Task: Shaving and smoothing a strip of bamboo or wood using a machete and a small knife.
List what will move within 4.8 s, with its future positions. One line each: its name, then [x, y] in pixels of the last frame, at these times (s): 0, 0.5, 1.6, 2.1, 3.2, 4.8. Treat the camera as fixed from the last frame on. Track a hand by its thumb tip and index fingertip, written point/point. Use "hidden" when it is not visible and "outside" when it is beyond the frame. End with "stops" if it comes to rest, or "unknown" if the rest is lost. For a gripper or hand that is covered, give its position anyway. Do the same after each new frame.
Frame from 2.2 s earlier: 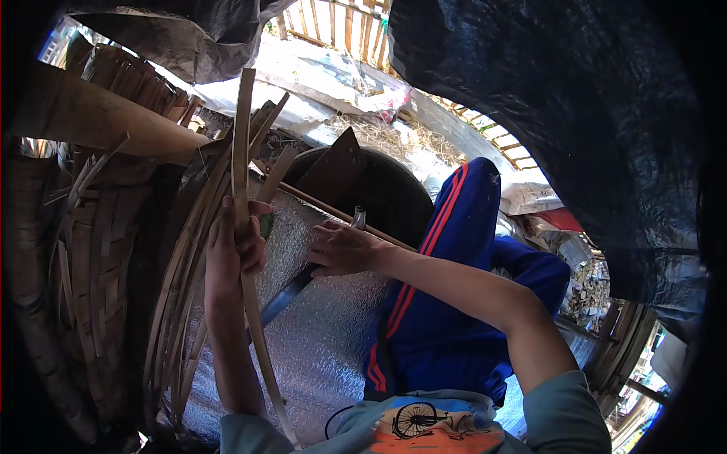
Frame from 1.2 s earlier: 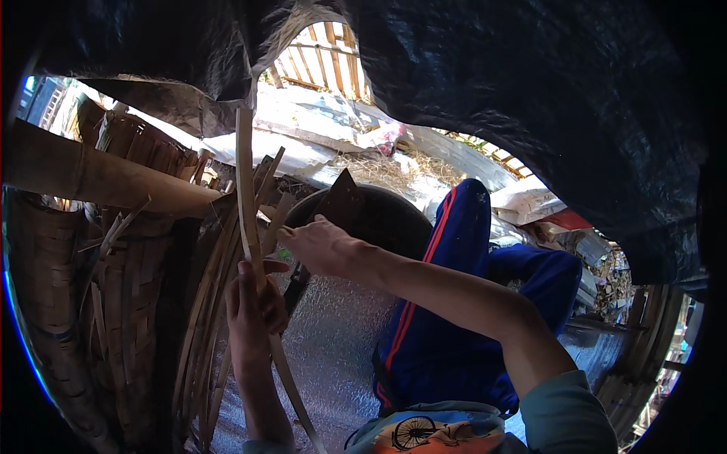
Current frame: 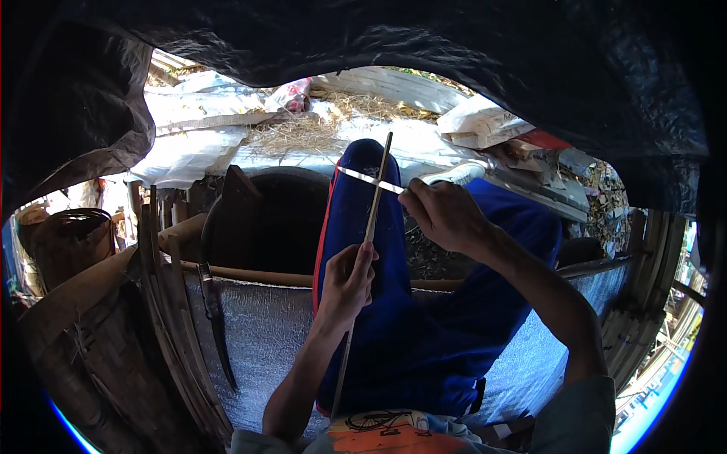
small green-handled knife: [390, 187] [391, 217] [389, 218] [378, 236] [389, 235] [377, 212]
left hand: [370, 242]/[378, 264] [370, 240]/[379, 264] [356, 239]/[376, 260] [353, 244]/[377, 269] [343, 237]/[371, 270] [343, 236]/[362, 266]
right hand: [405, 197]/[420, 196] [402, 229]/[422, 221] [395, 232]/[411, 220] [384, 245]/[404, 232] [394, 245]/[414, 238] [380, 213]/[405, 199]

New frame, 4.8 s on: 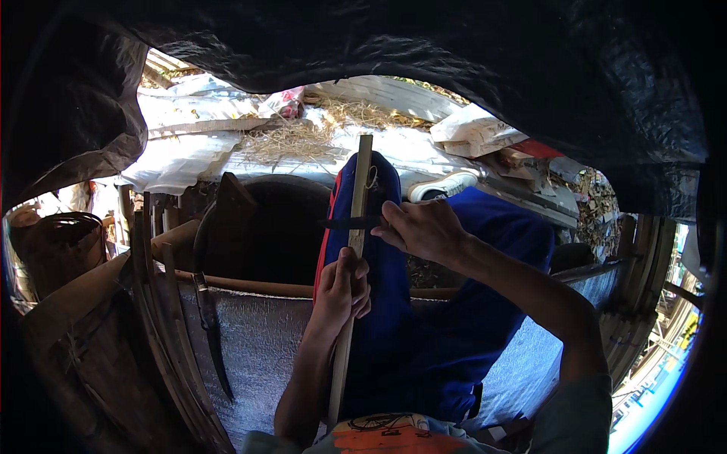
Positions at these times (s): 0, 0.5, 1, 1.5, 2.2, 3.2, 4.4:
small green-handled knife: [374, 222] [378, 183] [384, 223] [378, 176] [389, 218] [386, 222] [390, 231]
left hand: [341, 247]/[360, 276] [342, 250]/[360, 279] [345, 246]/[361, 276] [342, 248]/[360, 277] [346, 244]/[363, 275] [351, 243]/[368, 275] [357, 245]/[372, 278]
right hand: [377, 223]/[402, 209] [389, 201]/[406, 190] [399, 216]/[419, 210] [394, 194]/[415, 183] [398, 227]/[420, 220] [391, 240]/[417, 227] [401, 233]/[424, 224]

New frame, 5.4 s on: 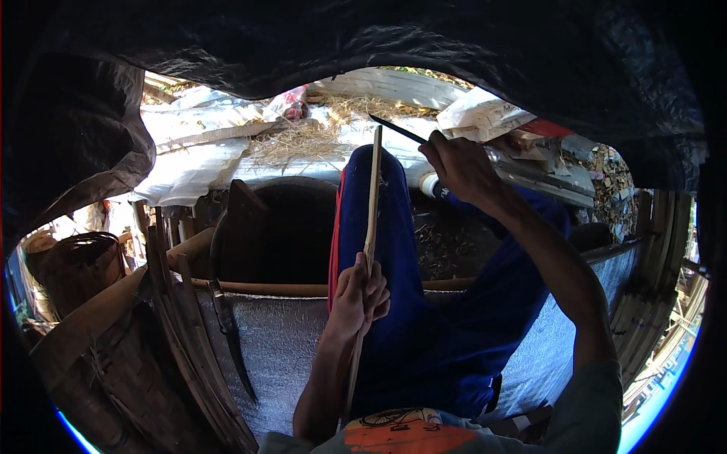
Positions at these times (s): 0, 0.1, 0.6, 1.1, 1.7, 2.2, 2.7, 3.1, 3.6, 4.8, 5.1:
long bamboo strip: [366, 275] [359, 273] [360, 270] [372, 275] [383, 278] [376, 271] [389, 273] [385, 269] [382, 271] [375, 273] [377, 275]
small green-handled knife: [415, 137] [403, 154] [391, 197] [407, 218] [428, 129] [399, 197] [414, 197] [411, 213] [407, 227] [406, 218] [444, 119]
left hand: [351, 249]/[367, 285] [347, 251]/[364, 288] [346, 244]/[364, 279] [378, 241]/[391, 265] [394, 245]/[400, 271] [389, 240]/[393, 262] [401, 245]/[402, 261] [395, 245]/[399, 264] [393, 244]/[395, 268] [383, 243]/[389, 270] [383, 248]/[388, 275]
right hand: [417, 157]/[434, 154] [418, 169]/[431, 167] [405, 199]/[421, 188] [425, 225]/[440, 216] [436, 157]/[452, 154] [410, 221]/[432, 207] [424, 205]/[448, 198] [421, 212]/[442, 204] [420, 235]/[436, 226] [412, 234]/[431, 220] [438, 144]/[456, 144]

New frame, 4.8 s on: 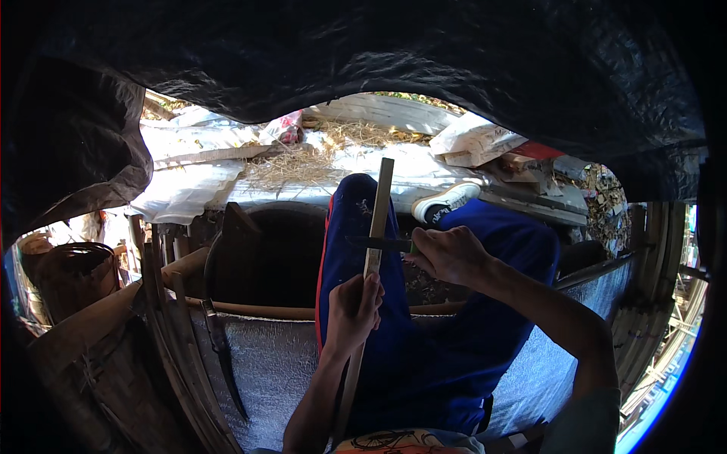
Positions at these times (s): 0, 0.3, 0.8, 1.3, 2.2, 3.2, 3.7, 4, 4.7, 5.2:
long bamboo strip: [367, 299] [369, 300] [369, 299] [369, 299] [366, 296] [353, 276] [346, 270] [358, 276] [349, 278] [347, 262]
small green-handled knife: [398, 245] [435, 147] [425, 138] [443, 155] [414, 159] [410, 188] [367, 205] [390, 170] [406, 185] [390, 173]
right hand: [404, 261]/[422, 246] [429, 172]/[447, 171] [429, 161]/[445, 162] [450, 180]/[465, 179] [389, 181]/[404, 183] [424, 202]/[436, 206] [377, 218]/[393, 221] [360, 212]/[379, 205] [403, 219]/[420, 214] [396, 199]/[410, 197]

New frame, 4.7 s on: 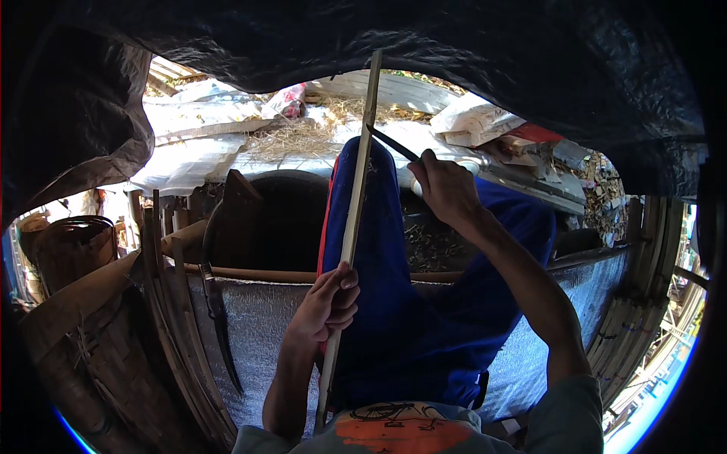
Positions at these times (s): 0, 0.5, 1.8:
long bamboo strip: [350, 238] [349, 220] [367, 231]
small green-handled knife: [407, 152] [392, 137] [393, 213]
left hand: [337, 260]/[346, 288] [333, 264]/[331, 294] [363, 263]/[367, 276]
right hand: [403, 183]/[420, 181] [398, 161]/[410, 161] [398, 227]/[423, 219]

